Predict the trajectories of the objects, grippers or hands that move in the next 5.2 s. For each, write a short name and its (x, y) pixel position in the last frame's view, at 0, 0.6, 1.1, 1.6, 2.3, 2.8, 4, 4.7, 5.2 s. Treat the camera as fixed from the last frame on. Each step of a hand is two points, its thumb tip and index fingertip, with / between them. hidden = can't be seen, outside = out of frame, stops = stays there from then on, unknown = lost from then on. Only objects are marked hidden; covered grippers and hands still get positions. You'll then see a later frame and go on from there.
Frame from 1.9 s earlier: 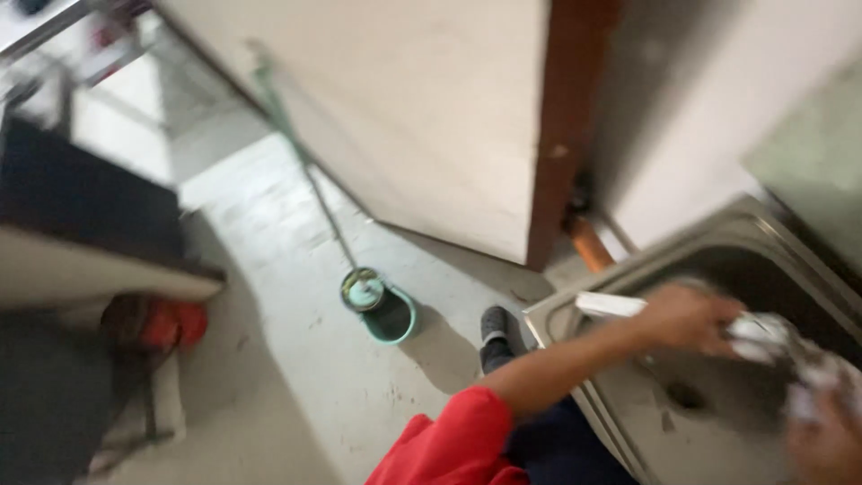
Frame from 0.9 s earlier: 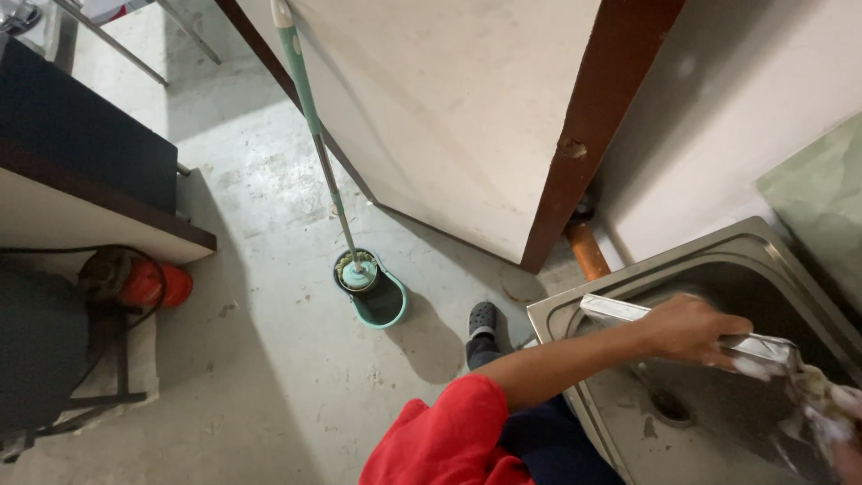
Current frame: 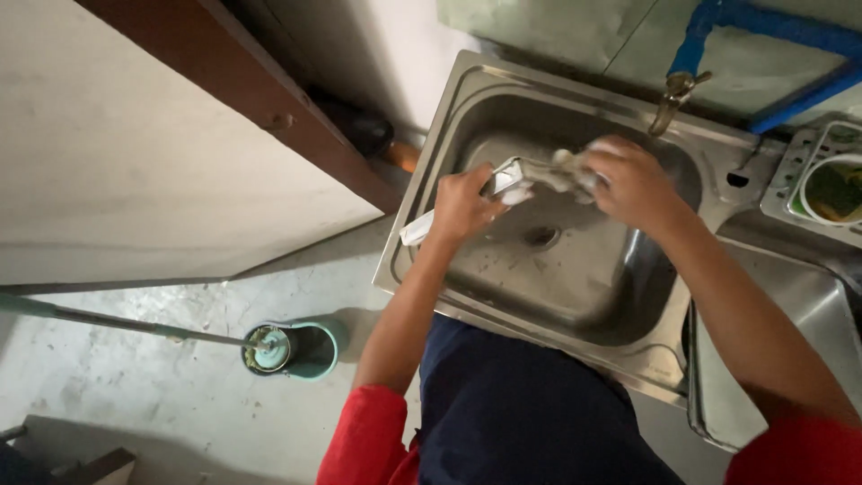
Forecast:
rectangular metal baking tray: (519, 195) (535, 201) (522, 206) (523, 210) (525, 213) (526, 213) (527, 210) stops
soapy yellow sponge: (576, 171) (596, 189) (589, 191) (583, 195) (589, 207) (587, 195) (555, 185) (589, 195) (575, 187)
right hand: (591, 181)/(590, 177) (611, 206)/(610, 202) (595, 205)/(593, 184) (589, 202)/(586, 200) (599, 218)/(596, 211) (596, 201)/(595, 205) (564, 194)/(564, 197) (594, 201)/(599, 203) (579, 197)/(578, 197)

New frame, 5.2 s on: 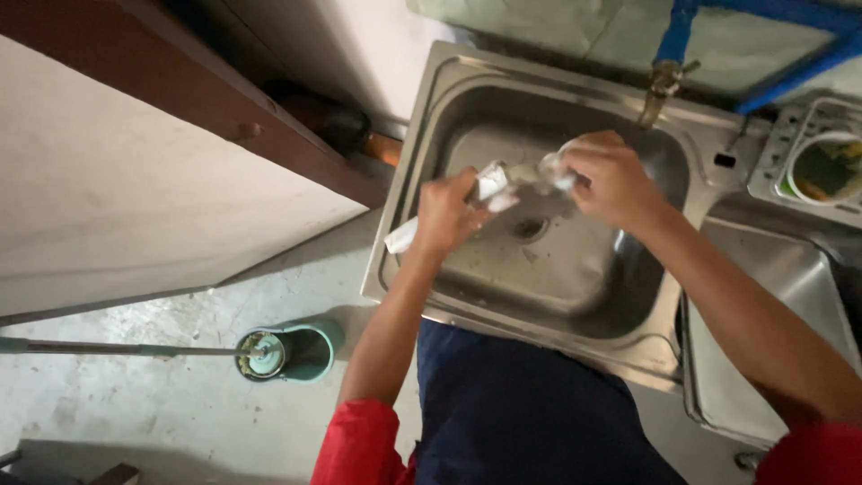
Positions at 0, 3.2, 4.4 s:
rectangular metal baking tray: (509, 197) (451, 197) (479, 172)
soapy yellow sponge: (559, 168) (541, 116) (505, 147)
left hand: (498, 204)/(474, 190) (511, 172)/(509, 160) (451, 136)/(452, 155)
right hand: (565, 177)/(564, 178) (551, 125)/(547, 113) (499, 159)/(498, 140)

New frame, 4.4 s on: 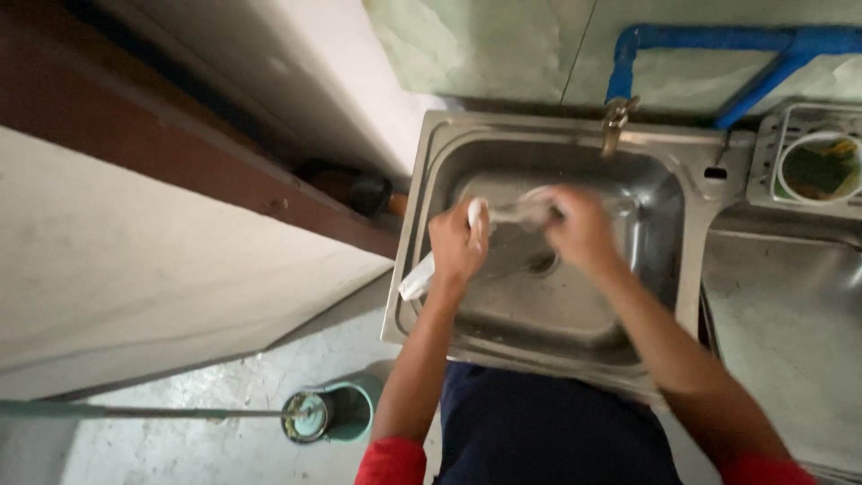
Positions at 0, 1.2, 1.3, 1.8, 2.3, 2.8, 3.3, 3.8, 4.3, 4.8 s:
rectangular metal baking tray: (509, 236) (531, 234) (529, 237) (529, 240) (528, 239) (528, 236) (534, 239) (536, 240) stops
soapy yellow sponge: (537, 207) (568, 206) (540, 202) (548, 208) (551, 204) (547, 193) (556, 200) (548, 201) (578, 199) (604, 199)
left hand: (482, 205)/(484, 220) (504, 213)/(509, 201) (503, 213)/(505, 215) (503, 213)/(498, 227) (497, 203)/(495, 223) (494, 203)/(495, 219) (517, 206)/(499, 215) (517, 202)/(499, 212) (509, 196)/(503, 212) (507, 192)/(501, 212)
right hand: (532, 219)/(530, 202) (572, 215)/(565, 202) (543, 217)/(535, 196) (540, 218)/(538, 203) (556, 216)/(545, 197) (539, 204)/(539, 195) (548, 212)/(555, 193) (540, 206)/(544, 199) (577, 208)/(574, 194) (598, 209)/(601, 198)

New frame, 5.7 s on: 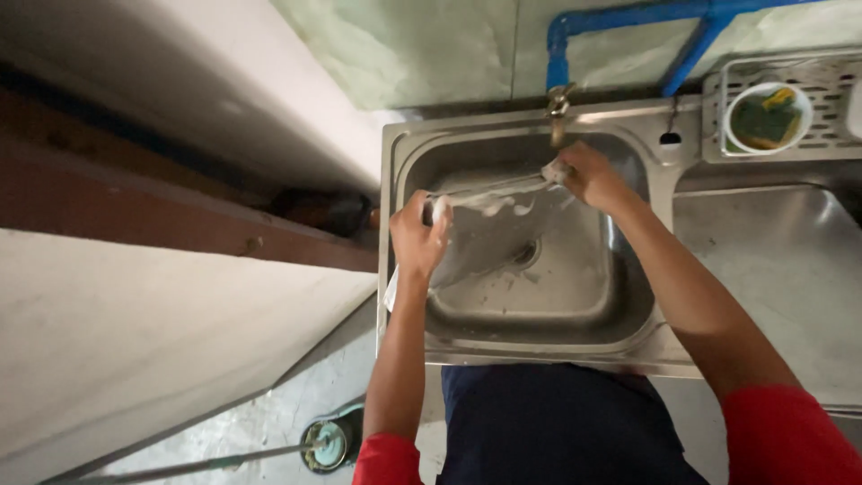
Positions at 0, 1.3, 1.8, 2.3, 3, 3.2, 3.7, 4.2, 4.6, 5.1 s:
rectangular metal baking tray: (488, 229) (528, 230) (518, 234) (524, 233) (518, 231) (513, 238) stops
soapy yellow sponge: (556, 171) (645, 144) (599, 151) (609, 182) (597, 174) (552, 195) (527, 200) (528, 199) (556, 189) (584, 192)
left hand: (446, 198)/(440, 214) (411, 232)/(422, 252) (486, 232)/(478, 223) (504, 230)/(485, 228) (498, 240)/(484, 216) (502, 241)/(481, 220) (496, 240)/(483, 216) (498, 241)/(481, 216) (498, 241)/(480, 221) (500, 242)/(481, 225)
right hand: (561, 174)/(557, 165) (644, 139)/(638, 145) (594, 160)/(605, 140) (615, 191)/(607, 175) (608, 188)/(599, 166) (561, 207)/(548, 191) (536, 213)/(524, 201) (530, 212)/(523, 201) (562, 204)/(551, 187) (585, 205)/(586, 189)

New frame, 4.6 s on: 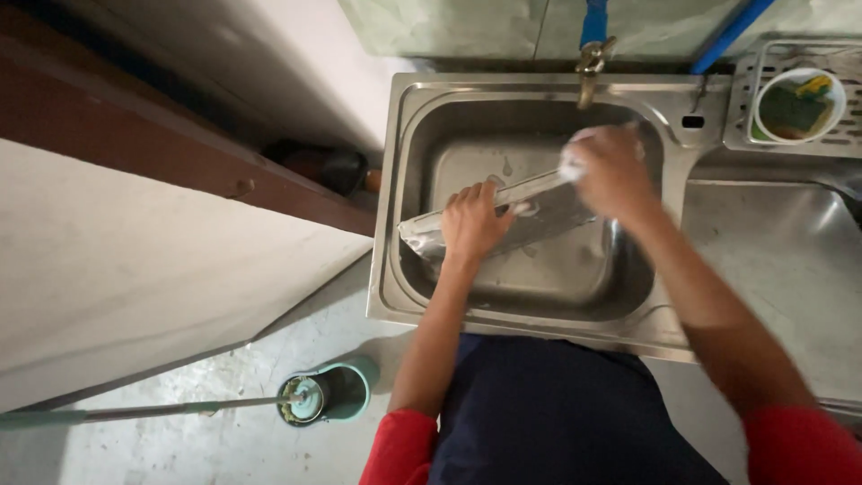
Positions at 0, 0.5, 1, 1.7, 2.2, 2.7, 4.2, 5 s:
rectangular metal baking tray: (523, 209) (527, 212) (524, 214) (527, 212) (532, 204) (531, 205) (507, 223) (518, 238)
soapy yellow sponge: (575, 162) (606, 166) (554, 187) (617, 157) (622, 153) (622, 166) (598, 171) (551, 216)
left hand: (509, 213)/(493, 190) (511, 214)/(493, 194) (508, 223)/(493, 202) (511, 218)/(488, 199) (523, 212)/(487, 199) (520, 215)/(491, 203) (445, 248)/(428, 224) (443, 266)/(435, 240)
right hand: (580, 178)/(571, 158) (605, 181)/(608, 163) (538, 202)/(537, 175) (601, 175)/(610, 137) (607, 172)/(613, 142) (612, 190)/(602, 171) (570, 196)/(582, 165) (534, 255)/(533, 225)

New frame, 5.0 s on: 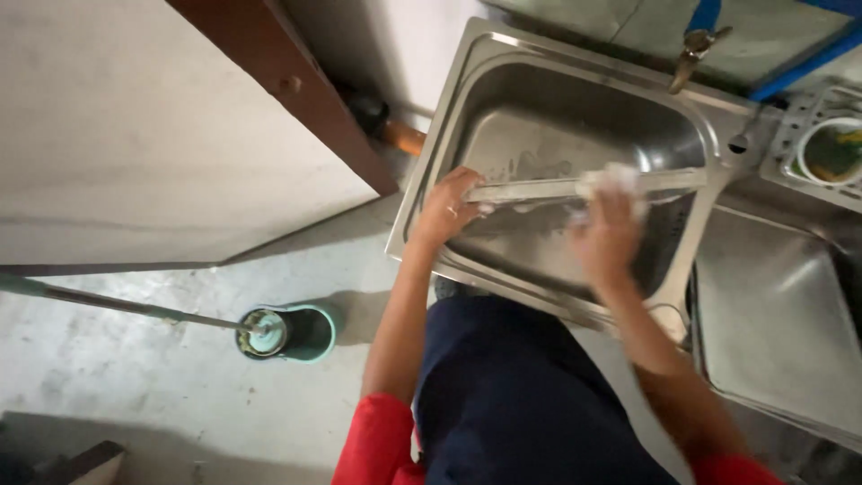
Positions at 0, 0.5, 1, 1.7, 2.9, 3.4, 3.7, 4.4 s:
rectangular metal baking tray: (572, 199) (573, 187) (580, 184) (588, 174) (636, 172) (664, 145) (685, 130) (678, 132)
soapy yellow sponge: (609, 186) (564, 185) (565, 183) (641, 163) (752, 141) (649, 171) (776, 98) (739, 108)
left hand: (485, 212)/(485, 184) (474, 221)/(472, 183) (474, 216)/(470, 180) (551, 201)/(543, 167) (621, 189)/(604, 177) (653, 177)/(627, 168) (660, 173)/(640, 173) (652, 177)/(638, 172)
right hand: (577, 223)/(589, 190) (546, 225)/(547, 191) (539, 221)/(549, 183) (614, 194)/(621, 168) (729, 162)/(753, 119) (632, 187)/(644, 161) (758, 107)/(783, 86) (723, 121)/(734, 123)

